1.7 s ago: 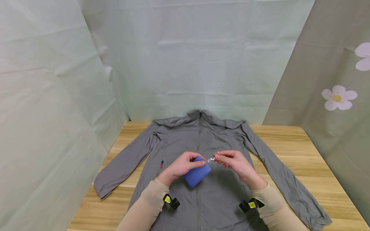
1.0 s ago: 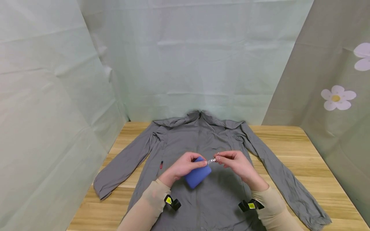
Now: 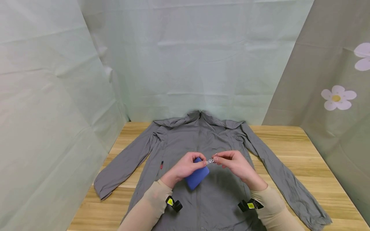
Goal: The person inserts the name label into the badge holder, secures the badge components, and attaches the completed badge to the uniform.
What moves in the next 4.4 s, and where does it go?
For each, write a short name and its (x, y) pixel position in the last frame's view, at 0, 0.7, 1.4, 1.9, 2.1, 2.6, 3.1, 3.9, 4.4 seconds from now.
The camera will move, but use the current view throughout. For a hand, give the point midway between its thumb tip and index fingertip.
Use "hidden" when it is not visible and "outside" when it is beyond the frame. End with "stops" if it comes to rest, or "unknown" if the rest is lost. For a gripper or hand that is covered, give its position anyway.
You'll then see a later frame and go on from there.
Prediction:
blue badge holder with clip: (197, 175) (196, 174) (197, 174) (198, 172) (200, 169) (201, 169) (199, 167) (199, 167) (204, 163)
left hand: (201, 164) (201, 164) (201, 164) (199, 158) (200, 158) (205, 160) (204, 161) (200, 154) (200, 149)
right hand: (207, 158) (208, 158) (209, 158) (210, 157) (210, 155) (211, 154) (211, 153) (212, 146) (214, 142)

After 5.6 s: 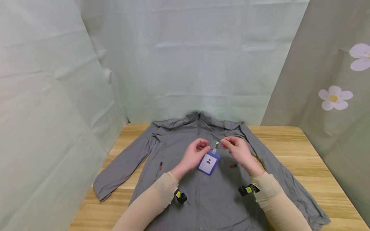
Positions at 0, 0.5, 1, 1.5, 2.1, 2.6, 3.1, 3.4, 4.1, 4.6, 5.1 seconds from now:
left hand: (204, 145) (209, 139) (209, 141) (209, 141) (209, 144) (208, 145) (207, 145) stops

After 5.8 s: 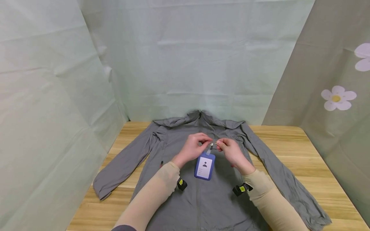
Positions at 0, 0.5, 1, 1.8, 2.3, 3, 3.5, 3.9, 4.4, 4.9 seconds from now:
blue badge holder with clip: (205, 166) (207, 162) (211, 153) (216, 157) stops
left hand: (205, 142) (207, 136) (207, 128) (208, 134) (207, 138) stops
right hand: (211, 143) (212, 138) (215, 133) (215, 136) (213, 136) (212, 137) (211, 138) stops

